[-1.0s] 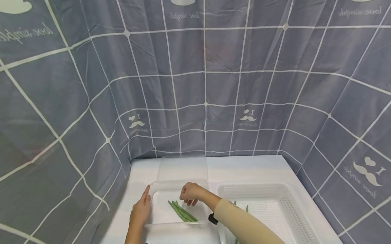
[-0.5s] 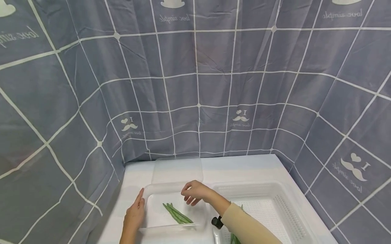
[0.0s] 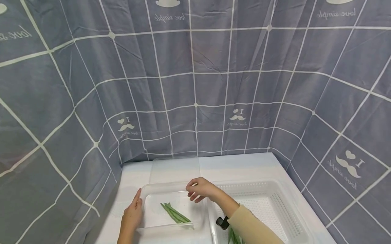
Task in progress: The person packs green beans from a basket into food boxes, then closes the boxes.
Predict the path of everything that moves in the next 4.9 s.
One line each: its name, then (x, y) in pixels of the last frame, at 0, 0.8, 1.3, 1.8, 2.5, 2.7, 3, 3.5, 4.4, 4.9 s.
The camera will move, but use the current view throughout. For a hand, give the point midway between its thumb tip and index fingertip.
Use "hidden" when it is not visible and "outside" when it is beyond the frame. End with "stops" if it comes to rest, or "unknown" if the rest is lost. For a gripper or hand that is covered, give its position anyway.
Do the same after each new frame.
right hand: (184, 191) (203, 189) (218, 191) (230, 198) (240, 209) (242, 211) (242, 213) (237, 217) stops

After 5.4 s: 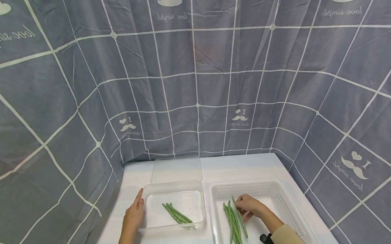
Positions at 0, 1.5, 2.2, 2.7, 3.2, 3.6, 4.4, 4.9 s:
green bean: (240, 217) (219, 196) (200, 192) (188, 193) (183, 199) (184, 203) (184, 210) (182, 213)
right hand: (234, 210) (212, 188) (192, 183) (180, 187) (175, 195) (175, 199) (178, 206) (177, 209)

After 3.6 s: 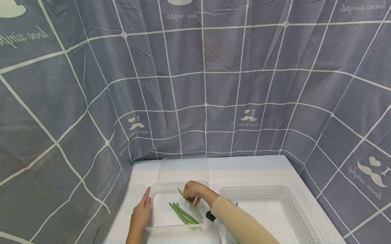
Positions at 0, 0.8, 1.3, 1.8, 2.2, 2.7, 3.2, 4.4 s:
green bean: (191, 203) (191, 210) stops
right hand: (182, 199) (185, 205) (184, 209) (185, 208) (182, 205) (179, 201) (182, 196) (206, 192)

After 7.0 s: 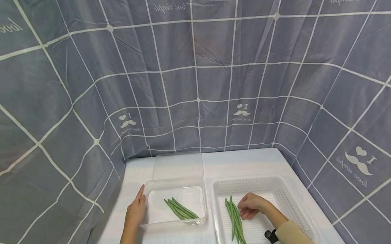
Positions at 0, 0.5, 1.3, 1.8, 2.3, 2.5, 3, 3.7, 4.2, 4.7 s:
green bean: (238, 220) (238, 220) (236, 220) (238, 220) (241, 216) (241, 212) (236, 206) (222, 197) (206, 193) (193, 192)
right hand: (237, 210) (234, 213) (231, 214) (231, 213) (233, 207) (233, 205) (227, 197) (212, 187) (197, 184) (184, 184)

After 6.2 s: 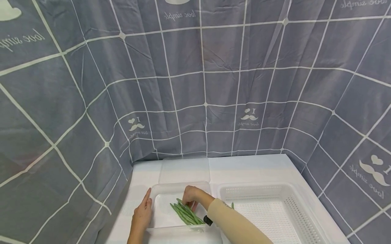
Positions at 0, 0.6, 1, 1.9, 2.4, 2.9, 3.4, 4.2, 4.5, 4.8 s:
right hand: (182, 206) (184, 207) (184, 207) (191, 186) (204, 182) (217, 185) (230, 194) (242, 207) (242, 210) (239, 215)

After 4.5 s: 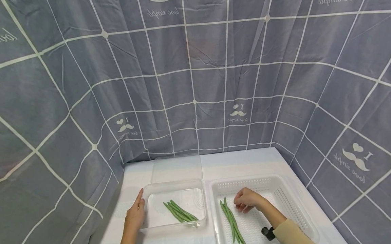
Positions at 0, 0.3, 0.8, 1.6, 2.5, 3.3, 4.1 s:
green bean: (233, 218) (233, 218) (232, 219) (230, 219) (227, 217) (225, 208) (205, 191)
right hand: (233, 205) (231, 209) (226, 213) (226, 215) (225, 215) (220, 203) (200, 184)

